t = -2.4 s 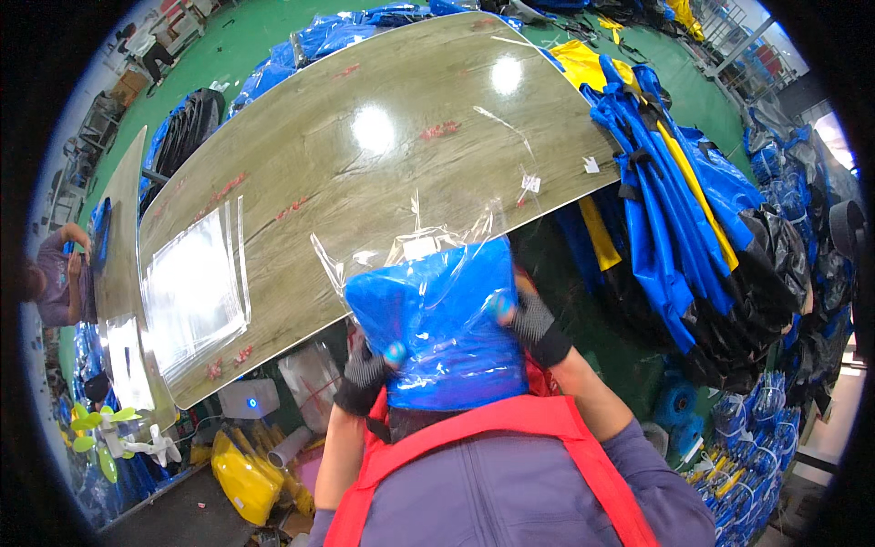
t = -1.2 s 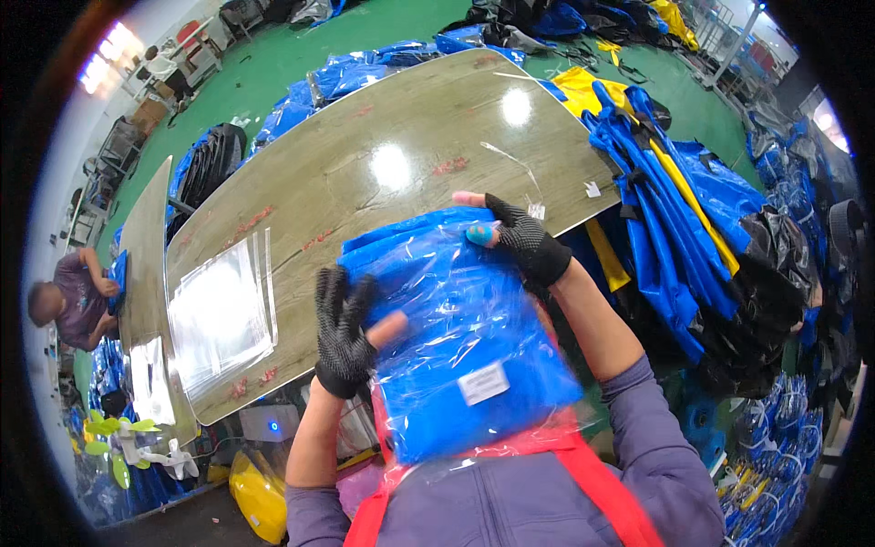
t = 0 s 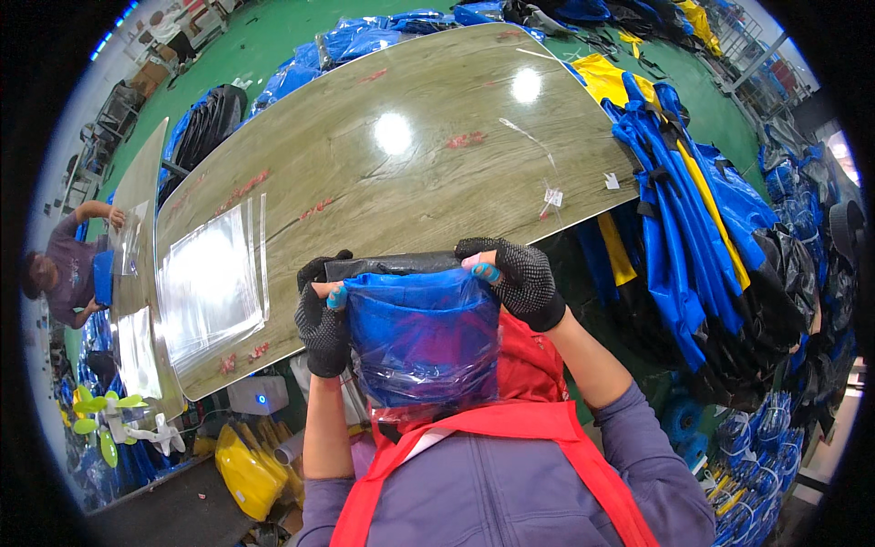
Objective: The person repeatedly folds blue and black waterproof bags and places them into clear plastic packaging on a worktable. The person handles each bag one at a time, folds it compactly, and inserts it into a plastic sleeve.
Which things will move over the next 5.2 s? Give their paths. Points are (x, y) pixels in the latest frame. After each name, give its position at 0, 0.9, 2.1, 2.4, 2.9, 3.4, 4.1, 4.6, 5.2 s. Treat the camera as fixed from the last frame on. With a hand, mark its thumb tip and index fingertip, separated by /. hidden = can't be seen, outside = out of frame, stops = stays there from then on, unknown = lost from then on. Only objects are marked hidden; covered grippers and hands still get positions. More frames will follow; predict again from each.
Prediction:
folded blue and black bag: (421, 335) (424, 293) (441, 314) (440, 304) (433, 305) (432, 300) (431, 301) (429, 298) (434, 329)
clear plastic sleeve: (421, 349) (424, 274) (435, 290) (433, 278) (424, 278) (424, 271) (426, 282) (429, 294) (434, 323)
thin adhesive backing strip: hidden hidden hidden hidden (407, 158) (432, 106) (441, 153) (446, 181) (446, 181)
left hand: (337, 285)/(340, 285) (337, 171)/(312, 140) (347, 228)/(354, 221) (311, 213)/(332, 205) (330, 206)/(349, 199) (313, 211)/(334, 202) (306, 220)/(319, 220) (326, 284)/(338, 267) (371, 270)/(362, 250)
right hand: (473, 270)/(465, 260) (404, 172)/(377, 160) (474, 186)/(466, 196) (488, 165)/(479, 179) (366, 207)/(346, 191) (451, 37)/(438, 35) (531, 15)/(529, 5) (522, 238)/(494, 228) (478, 246)/(486, 232)

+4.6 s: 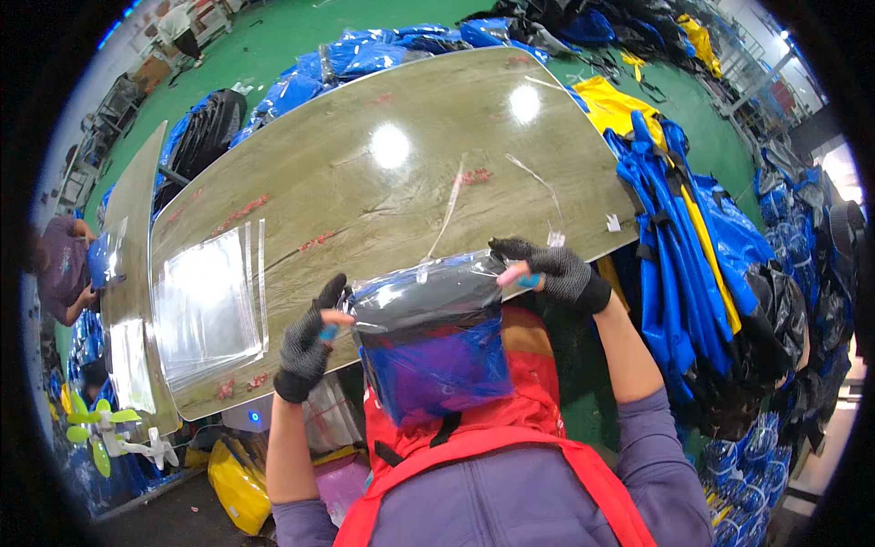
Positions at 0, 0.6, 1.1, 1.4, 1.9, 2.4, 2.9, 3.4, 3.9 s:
folded blue and black bag: (432, 345) (434, 369) (397, 6) hidden hidden hidden hidden hidden hidden
clear plastic sleeve: (432, 341) (434, 363) (394, 4) hidden hidden hidden hidden hidden hidden
large blue and black waterproof bag: (745, 260) (745, 260) (763, 278) (797, 258) (381, 283) (354, 297) (358, 300) (384, 306) (376, 304)
left hand: (329, 327)/(341, 309) (373, 312)/(363, 286) (354, 154)/(342, 129) (575, 248)/(576, 233) (192, 275)/(211, 259) (217, 345)/(221, 338) (223, 358)/(217, 354) (281, 476)/(284, 471) (270, 483)/(269, 475)
right hand: (525, 287)/(497, 276) (480, 289)/(487, 274) (700, 193)/(700, 195) (683, 217)/(689, 194) (466, 378)/(447, 355) (496, 190)/(513, 187) (525, 162)/(534, 156) (532, 166)/(529, 133) (502, 173)/(525, 150)

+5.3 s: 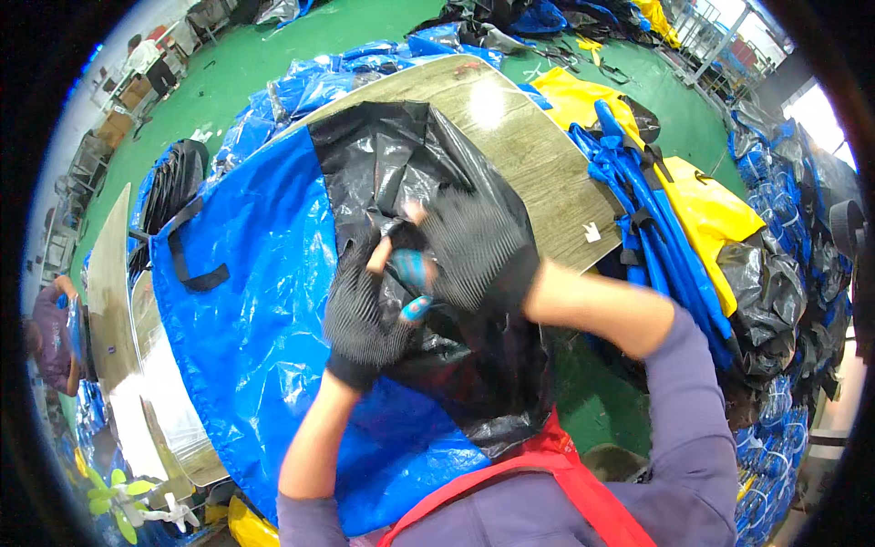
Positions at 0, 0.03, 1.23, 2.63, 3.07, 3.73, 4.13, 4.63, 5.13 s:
large blue and black waterproof bag: (353, 315) (351, 314) (350, 313) (395, 346) (406, 338) (428, 327) (444, 336) (427, 294) (383, 313)
left hand: (465, 336)/(457, 297) (456, 320)/(441, 272) (180, 339)/(183, 335) (239, 357)/(236, 354) (334, 339)/(317, 301) (464, 290)/(460, 237) (489, 284)/(462, 220) (491, 314)/(502, 271) (268, 465)/(236, 433)
right hand: (416, 212)/(403, 174) (436, 241)/(421, 203) (481, 244)/(486, 193) (470, 271)/(462, 262) (493, 232)/(486, 180) (512, 228)/(518, 174) (560, 405)/(552, 387) (512, 306)/(514, 291) (471, 254)/(481, 244)

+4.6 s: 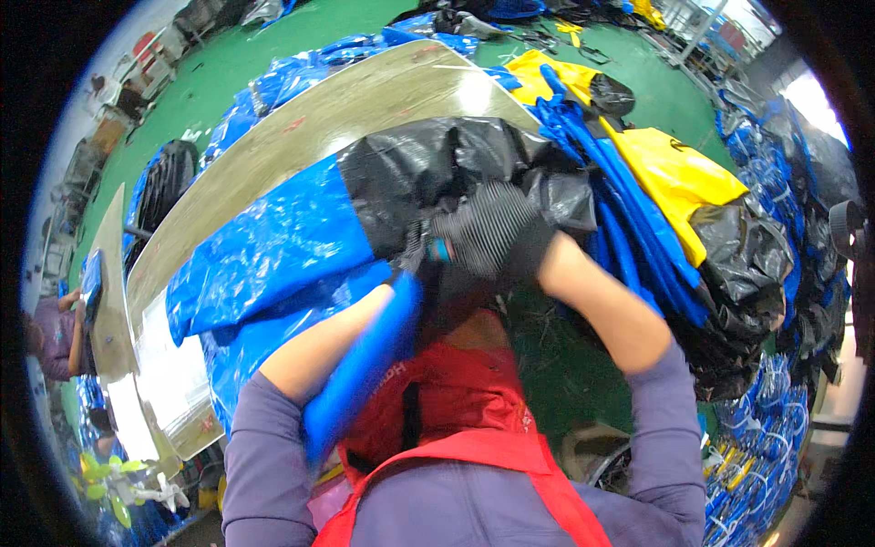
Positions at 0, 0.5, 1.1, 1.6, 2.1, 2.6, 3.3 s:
large blue and black waterproof bag: (376, 253) (347, 280) (326, 291) (349, 273) (365, 271) (368, 273) (354, 274)
left hand: (448, 276)/(456, 234) (241, 427)/(212, 396) (204, 424)/(195, 400) (260, 350)/(227, 317) (407, 347)/(403, 286) (390, 293)/(404, 257) (224, 372)/(227, 363)
right hand: (446, 254)/(451, 242) (424, 218)/(438, 211) (425, 226)/(453, 218) (414, 235)/(427, 198) (421, 240)/(425, 165) (465, 304)/(461, 282) (409, 197)/(435, 184)

